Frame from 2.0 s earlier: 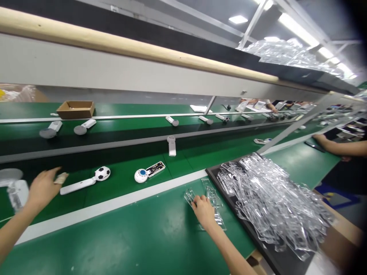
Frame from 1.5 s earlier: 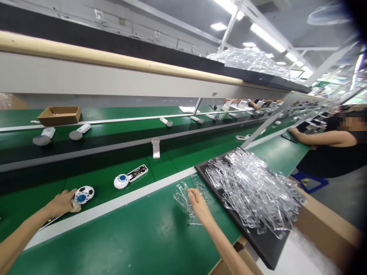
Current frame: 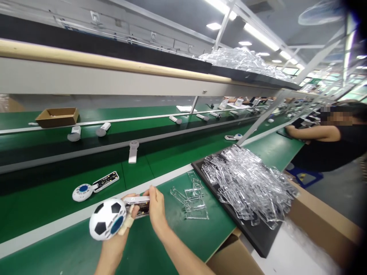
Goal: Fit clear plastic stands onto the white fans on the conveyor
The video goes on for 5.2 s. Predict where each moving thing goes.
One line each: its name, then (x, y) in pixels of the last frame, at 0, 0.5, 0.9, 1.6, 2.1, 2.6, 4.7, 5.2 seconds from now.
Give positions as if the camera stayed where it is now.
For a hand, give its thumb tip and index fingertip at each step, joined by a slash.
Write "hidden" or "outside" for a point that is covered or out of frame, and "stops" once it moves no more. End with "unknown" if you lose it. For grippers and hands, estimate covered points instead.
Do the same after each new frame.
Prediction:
white fan with soccer-ball head: (122, 213) (129, 181) (107, 177) stops
white fan with blue center: (95, 186) (95, 186) (95, 186) (76, 194) (118, 192) (125, 197) (112, 180) (112, 180)
white folding fan with blue center: (133, 151) (133, 151) (133, 151) (133, 151) (133, 151) (133, 151) (81, 236) outside
clear plastic stand: (139, 206) (139, 182) (72, 194) stops
clear plastic stand: hidden hidden (177, 188) (134, 198) (129, 198) (138, 197) hidden hidden
left hand: (138, 206)/(129, 194) (134, 175)/(133, 177) (84, 175)/(69, 174) (84, 177)/(73, 175) (117, 174)/(114, 176) (135, 190)/(132, 184) (50, 212)/(84, 191) unknown
right hand: (153, 186)/(143, 195) (163, 188)/(165, 189) (181, 190)/(178, 193) (137, 207)/(135, 189) (133, 206)/(133, 186) (149, 182)/(139, 187) (155, 220)/(154, 219) (118, 193)/(118, 188)

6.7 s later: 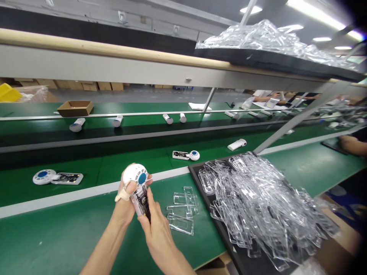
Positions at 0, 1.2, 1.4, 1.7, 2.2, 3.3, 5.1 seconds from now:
white folding fan with blue center: (139, 189) (140, 157) (133, 154) (139, 153) (139, 153) (139, 153) hidden
white fan with blue center: (186, 155) (186, 155) (186, 155) (182, 149) (184, 151) (142, 196) hidden
white fan with soccer-ball head: (237, 144) (237, 144) (237, 144) (237, 144) (237, 144) (237, 144) (206, 142)
clear plastic stand: (141, 203) (143, 165) (134, 162) (139, 157) (139, 157) (139, 157) hidden
clear plastic stand: hidden (190, 189) (190, 189) (193, 193) (192, 184) (157, 196) hidden
left hand: (135, 178)/(139, 168) (133, 160)/(128, 161) (129, 152)/(123, 146) (170, 158)/(172, 155) (171, 161)/(166, 151) (156, 186)/(157, 181) (197, 147)/(192, 140)
right hand: (145, 213)/(150, 186) (191, 198)/(179, 189) (201, 207)/(185, 199) (200, 196)/(188, 195) (192, 187)/(191, 180) (167, 190)/(162, 183) (205, 184)/(205, 176)

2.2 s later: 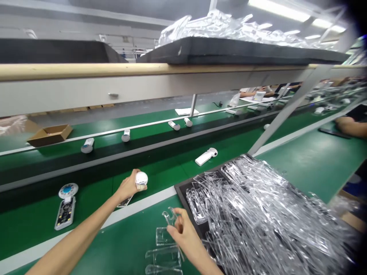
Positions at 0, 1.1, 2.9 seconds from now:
white fan with soccer-ball head: (206, 157) (206, 157) (174, 164)
clear plastic stand: (170, 218) (106, 262) hidden
left hand: (147, 187)/(142, 174) (97, 252)/(111, 232) (177, 163)/(173, 155)
right hand: (170, 224)/(170, 212) (121, 249)/(118, 234) (189, 214)/(190, 199)

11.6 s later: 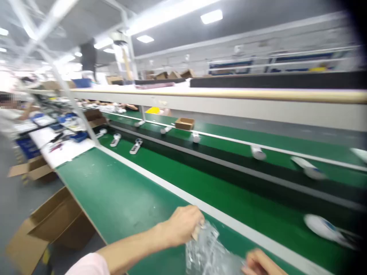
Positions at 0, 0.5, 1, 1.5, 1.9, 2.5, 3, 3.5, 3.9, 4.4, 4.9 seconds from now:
bundle of bagged clear stands: (211, 254) (207, 256) (210, 252) (203, 253) (205, 259) (202, 252) (212, 269) (206, 253) stops
clear plastic bag: (224, 274) (217, 267) outside outside outside (217, 269) outside outside outside (216, 258) (225, 252)
left hand: (192, 225)/(198, 222) (186, 211)/(192, 212) (179, 200)/(185, 202) (175, 191)/(172, 195) (182, 195)/(179, 197) (177, 196)/(177, 193) (204, 212)/(201, 217) (207, 221)/(206, 219) (184, 198)/(180, 197) (193, 206)/(194, 208) (210, 207)/(206, 207)
right hand: (238, 257)/(245, 267) (244, 254)/(245, 259) (251, 257)/(251, 268) (235, 253)/(232, 258) (196, 233)/(194, 216) (227, 236)/(225, 243) (215, 236)/(216, 243) (210, 230)/(208, 233) (243, 226)/(249, 235) (204, 202)/(204, 203) (233, 211)/(229, 213)

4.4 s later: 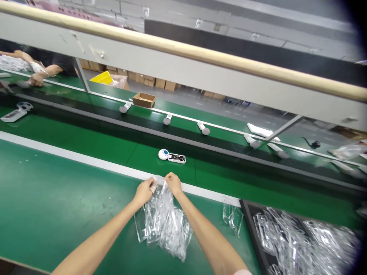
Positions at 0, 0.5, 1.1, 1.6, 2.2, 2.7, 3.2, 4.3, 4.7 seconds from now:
bundle of bagged clear stands: (163, 220) (163, 220) (163, 220) (176, 231) (168, 226) (168, 229) (168, 229) (170, 233) (171, 234)
clear plastic bag: (174, 222) (181, 221) (233, 256) hidden hidden hidden hidden hidden hidden
clear plastic bag: hidden hidden hidden (159, 220) (148, 212) (140, 213) (154, 216) outside outside
left hand: (155, 186)/(157, 187) (171, 186)/(167, 186) (154, 208)/(154, 205) (157, 206)/(156, 211) (140, 200)/(144, 201) (133, 200)/(139, 196) (159, 194)/(161, 196) outside (163, 254)/(164, 232)
right hand: (166, 179)/(165, 180) (189, 184)/(186, 186) (239, 222)/(247, 235) (182, 208)/(180, 207) (164, 196)/(160, 193) (185, 206)/(178, 207) (197, 225)/(194, 214) (200, 235)/(201, 243) (191, 229)/(183, 221)

